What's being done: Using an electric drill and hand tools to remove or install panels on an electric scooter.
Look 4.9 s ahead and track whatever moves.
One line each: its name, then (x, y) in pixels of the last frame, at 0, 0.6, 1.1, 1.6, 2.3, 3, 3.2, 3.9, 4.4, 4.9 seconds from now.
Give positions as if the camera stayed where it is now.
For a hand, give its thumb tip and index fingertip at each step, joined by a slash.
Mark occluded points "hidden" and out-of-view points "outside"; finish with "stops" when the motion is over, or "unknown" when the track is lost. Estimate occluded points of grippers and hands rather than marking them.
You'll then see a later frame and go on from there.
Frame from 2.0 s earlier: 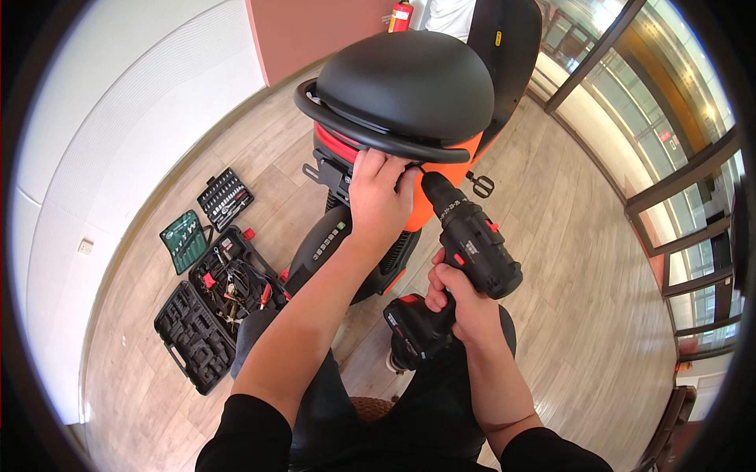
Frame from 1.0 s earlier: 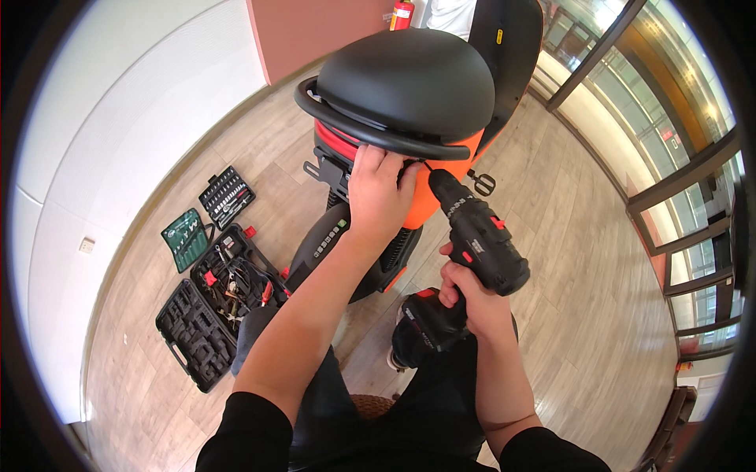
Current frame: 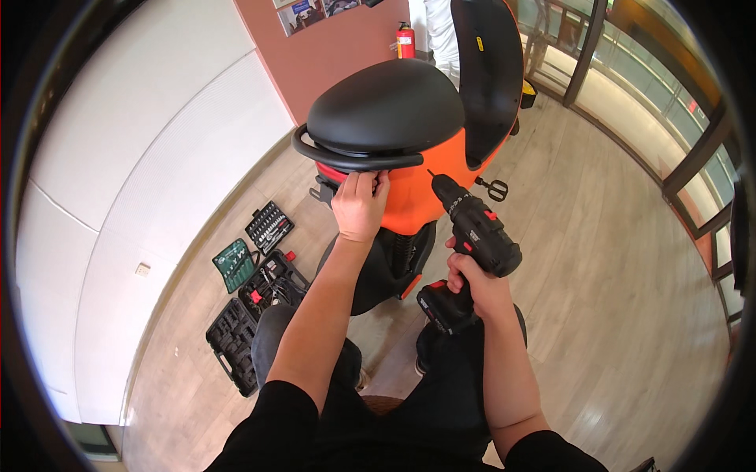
black and red cordless drill: (475, 236) (451, 240) (440, 236) (438, 235) (438, 238) (439, 230) stops
right hand: (454, 257)/(453, 246) (434, 266)/(438, 256) (418, 256)/(420, 246) (421, 256)/(416, 238) (419, 258)/(415, 237) (415, 250)/(413, 239) (415, 251)/(415, 245) (416, 252)/(417, 246) (419, 253)/(417, 239) (417, 253)/(416, 239)

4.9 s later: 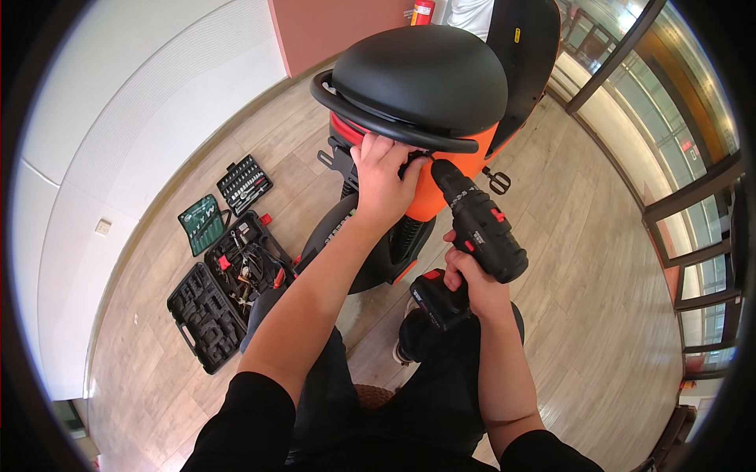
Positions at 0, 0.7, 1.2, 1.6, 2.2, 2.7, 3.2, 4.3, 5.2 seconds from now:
black and red cordless drill: (481, 232) (476, 234) (475, 233) (477, 236) (491, 255) (525, 255) (520, 248) stops
right hand: (452, 254)/(450, 237) (450, 255)/(452, 239) (447, 253)/(448, 240) (450, 254)/(451, 245) (468, 273)/(466, 256) (497, 279)/(495, 261) (494, 273)/(490, 251) stops

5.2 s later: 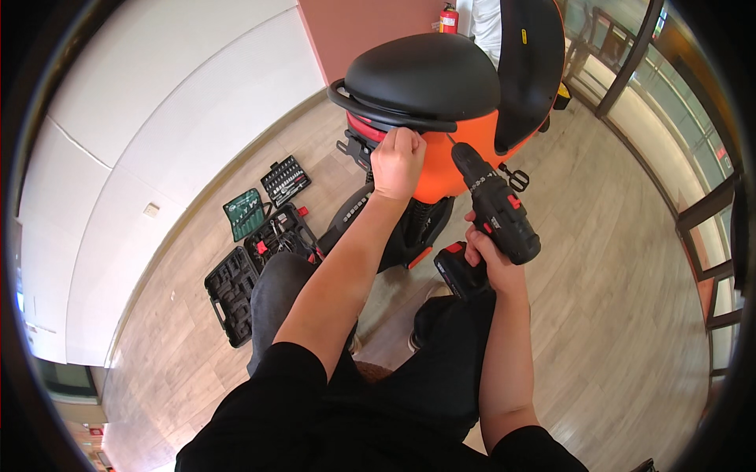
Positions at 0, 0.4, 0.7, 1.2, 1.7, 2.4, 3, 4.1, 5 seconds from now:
black and red cordless drill: (496, 214) (510, 216) (609, 284) (535, 336) (511, 275) (421, 249) (293, 283) (237, 253) (387, 287)
left hand: (416, 135)/(413, 140) (359, 189)/(351, 195) (341, 264)/(334, 266) (502, 391)/(507, 329) (515, 295)/(514, 268) (423, 284)/(429, 276) (295, 319)/(319, 265) (254, 280)/(258, 251) (202, 261)/(208, 254)
right hand: (472, 232)/(471, 216) (485, 235)/(484, 220) (578, 297)/(583, 274) (501, 355)/(535, 336) (535, 355)/(525, 342) (531, 339)/(532, 341) (365, 301)/(361, 293) (224, 322)/(249, 245) (365, 305)/(367, 308)

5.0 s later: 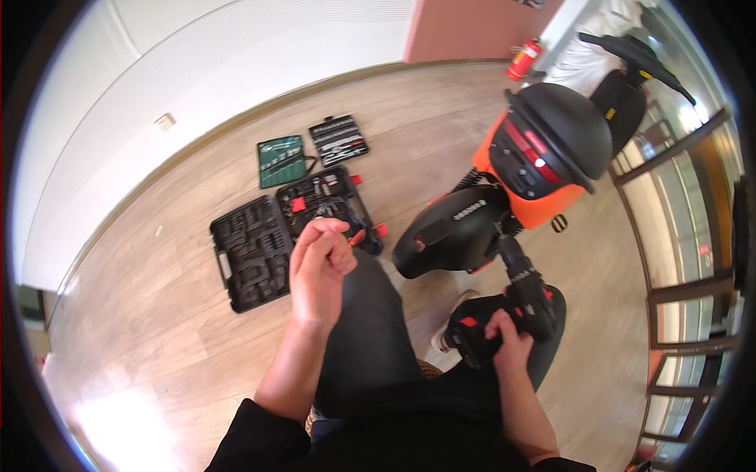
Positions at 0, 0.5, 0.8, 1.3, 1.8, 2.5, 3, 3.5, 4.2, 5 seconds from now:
black and red cordless drill: (523, 300) (506, 254) (505, 256) (502, 252) (437, 187) (363, 147) (305, 237) (272, 319) (130, 276) (134, 305)
large open black tool case: (283, 234) (283, 234) (283, 234) (283, 234) (283, 234) (283, 234) (275, 244) (240, 232) (175, 218) (168, 199)
left hand: (327, 237)/(340, 229) (339, 310)/(343, 302) (301, 257)/(306, 266) (288, 263)/(281, 276) (282, 337)/(286, 346) (215, 306)/(209, 316) (230, 276)/(225, 281) (194, 243)/(189, 246) (138, 238)/(135, 246) (131, 254)/(129, 258)
right hand: (497, 312)/(494, 314) (490, 271)/(482, 251) (483, 277)/(487, 276) (489, 284)/(492, 285) (417, 217)/(424, 224) (354, 168)/(357, 164) (282, 263)/(292, 286) (232, 335)/(280, 332) (111, 290)/(137, 287) (113, 308)/(124, 312)

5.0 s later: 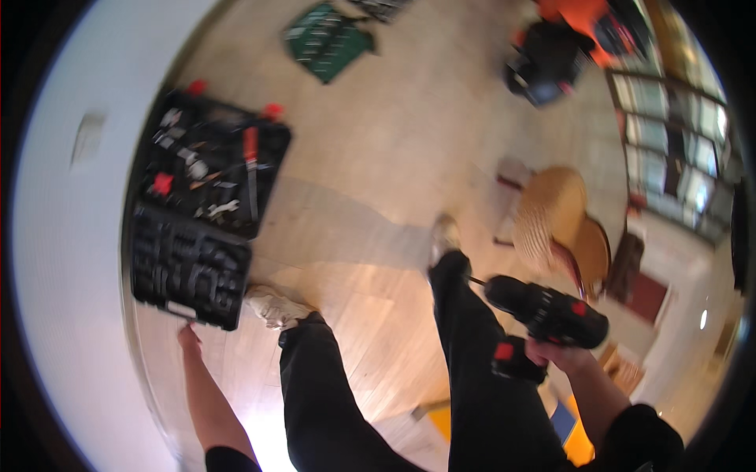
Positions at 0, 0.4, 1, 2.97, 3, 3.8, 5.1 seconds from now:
black and red cordless drill: (547, 317) (578, 346) (655, 278) (681, 165) (669, 154) (363, 183) (293, 160)
green wrench pouch: (326, 41) (326, 41) (326, 41) (326, 41) (326, 41) (317, 64) (235, 54)
small black socket set case: (380, 7) (380, 7) (380, 7) (380, 7) (380, 7) (380, 7) (344, 49)
left hand: (198, 318)/(202, 323) (214, 396)/(215, 386) (588, 280)/(582, 260) (695, 184)/(688, 153) (686, 177)/(680, 147) (358, 204)/(335, 211) (332, 129)/(323, 138)
right hand: (534, 354)/(530, 341) (572, 377)/(570, 363) (655, 294)/(651, 289) (615, 209)/(606, 192) (601, 198)/(591, 183) (294, 63)/(298, 57) (301, 15)/(303, 17)

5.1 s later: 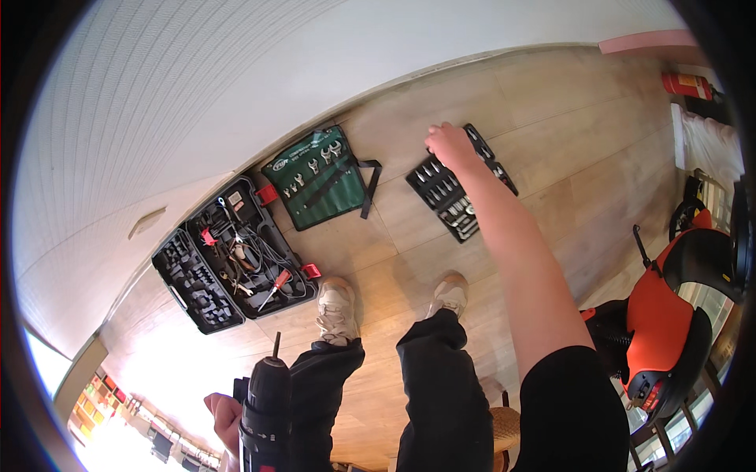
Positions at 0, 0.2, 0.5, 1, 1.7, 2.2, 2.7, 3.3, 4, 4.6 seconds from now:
black and red cordless drill: (266, 419) (267, 404) (167, 360) outside outside hidden (655, 441) (661, 439) outside outside
small black socket set case: (455, 189) (435, 158) (357, 127) (357, 127) (357, 127) (357, 127) (357, 127) hidden hidden hidden
round wicker chair: (503, 430) (503, 430) (503, 430) (503, 430) (454, 456) (392, 441) (380, 433) (365, 421) outside hidden
left hand: (301, 404)/(292, 408) (282, 395)/(272, 399) (227, 382)/(215, 376) outside outside unknown
right hand: (435, 145)/(436, 147) (436, 115)/(434, 109) (463, 308)/(464, 302) outside (410, 464)/(410, 463) (347, 443)/(354, 440) (340, 437)/(344, 432) (328, 437)/(329, 426) outside outside

